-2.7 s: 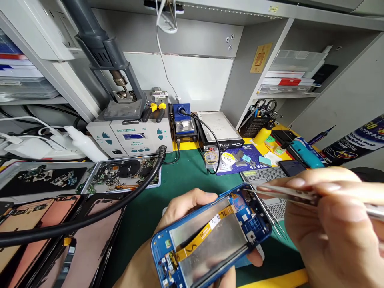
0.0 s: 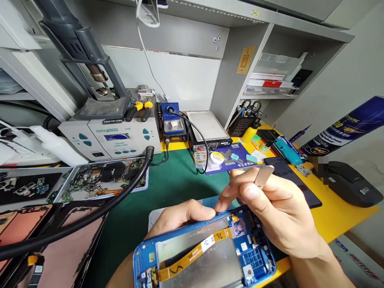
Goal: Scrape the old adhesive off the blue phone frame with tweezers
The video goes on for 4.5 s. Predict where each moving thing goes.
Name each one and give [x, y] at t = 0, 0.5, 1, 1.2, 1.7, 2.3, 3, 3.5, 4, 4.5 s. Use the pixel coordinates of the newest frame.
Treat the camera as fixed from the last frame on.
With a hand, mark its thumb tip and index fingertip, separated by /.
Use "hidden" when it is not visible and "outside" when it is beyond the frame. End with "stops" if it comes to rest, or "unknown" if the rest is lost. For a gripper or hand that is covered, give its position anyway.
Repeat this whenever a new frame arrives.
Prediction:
metal tweezers: [259, 179] [260, 182] [256, 183] [256, 182] [304, 164] [272, 168] [280, 195] [285, 167] [276, 170] [277, 171]
left hand: [193, 214]/[211, 214] [206, 206]/[231, 223] [206, 205]/[221, 220] [208, 207]/[222, 218] [206, 205]/[248, 244] [201, 197]/[247, 264] unknown
right hand: [238, 191]/[229, 204] [240, 192]/[231, 205] [240, 198]/[229, 211] [239, 196]/[226, 208] [321, 141]/[284, 162] [293, 143]/[267, 167] [266, 199]/[266, 218] [278, 161]/[268, 162] [273, 159]/[261, 163] [275, 162]/[263, 164]

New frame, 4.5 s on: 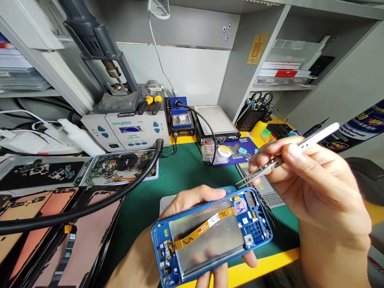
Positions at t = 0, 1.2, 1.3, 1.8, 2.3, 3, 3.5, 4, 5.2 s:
blue phone frame: [211, 235] [211, 233] [211, 234] [212, 234] [212, 235] [198, 211] [201, 212] [204, 214] [207, 217]
metal tweezers: [287, 157] [278, 170] [276, 171] [274, 170] [273, 169] [290, 192] [272, 203] [245, 187] [245, 187]
left hand: [209, 189]/[253, 271] [214, 194]/[255, 274] [216, 199]/[254, 279] [221, 192]/[256, 279] [222, 192]/[259, 271] [191, 167]/[235, 196] [186, 171]/[218, 174] [186, 174]/[217, 180] [187, 180]/[216, 183]
right hand: [285, 149]/[272, 150] [254, 175]/[254, 175] [254, 175]/[255, 176] [254, 172]/[253, 178] [255, 172]/[252, 177] [261, 185]/[265, 182] [245, 194]/[257, 199] [239, 176]/[237, 179] [243, 182]/[237, 183]

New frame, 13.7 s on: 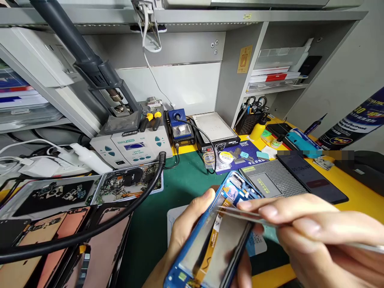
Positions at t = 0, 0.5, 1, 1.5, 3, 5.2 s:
blue phone frame: [215, 236] [215, 208] [229, 209] [309, 200] [272, 167] [280, 188]
metal tweezers: [294, 229] [335, 176] [276, 239] outside outside outside
left hand: [210, 187]/[249, 250] [189, 182]/[206, 173] [201, 188]/[205, 171] [323, 214]/[265, 149] [286, 191]/[247, 144] [292, 225]/[267, 160]
right hand: [275, 229]/[293, 224] [301, 188]/[279, 184] [237, 263]/[231, 203] outside/[316, 199] [349, 181]/[364, 181] [369, 220]/[379, 222]

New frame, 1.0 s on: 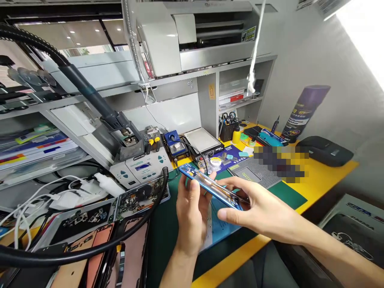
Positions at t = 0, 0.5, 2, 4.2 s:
blue phone frame: [212, 188] [248, 171] [230, 158] [231, 167]
metal tweezers: [239, 198] [288, 183] [278, 145] [282, 164]
left hand: [192, 178]/[195, 170] [249, 174]/[225, 149] [239, 170]/[214, 148] [244, 187]/[219, 154]
right hand: [217, 212]/[216, 187] [278, 203]/[258, 171] [260, 157]/[261, 154] [269, 172]/[269, 171]

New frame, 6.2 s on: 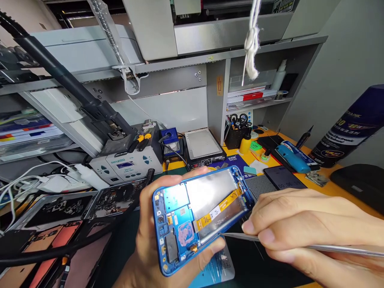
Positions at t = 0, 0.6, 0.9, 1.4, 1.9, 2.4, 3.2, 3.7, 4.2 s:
metal tweezers: [300, 245] [308, 220] [309, 217] [303, 211] [296, 209] [300, 210] [299, 217] [301, 210] [300, 209]
left hand: [218, 247]/[182, 185] [221, 246]/[187, 181] [221, 244]/[188, 180] [224, 246]/[189, 180] [224, 248]/[190, 180] [225, 254]/[189, 182] [226, 253]/[188, 182] [227, 253]/[190, 183] [225, 250]/[189, 181]
right hand: [266, 247]/[265, 251] [259, 232]/[259, 238] [260, 232]/[260, 233] [261, 227]/[261, 226] [258, 225]/[257, 226] [262, 230]/[263, 227] [262, 233]/[263, 231] [256, 228]/[260, 229] [256, 225]/[257, 219]

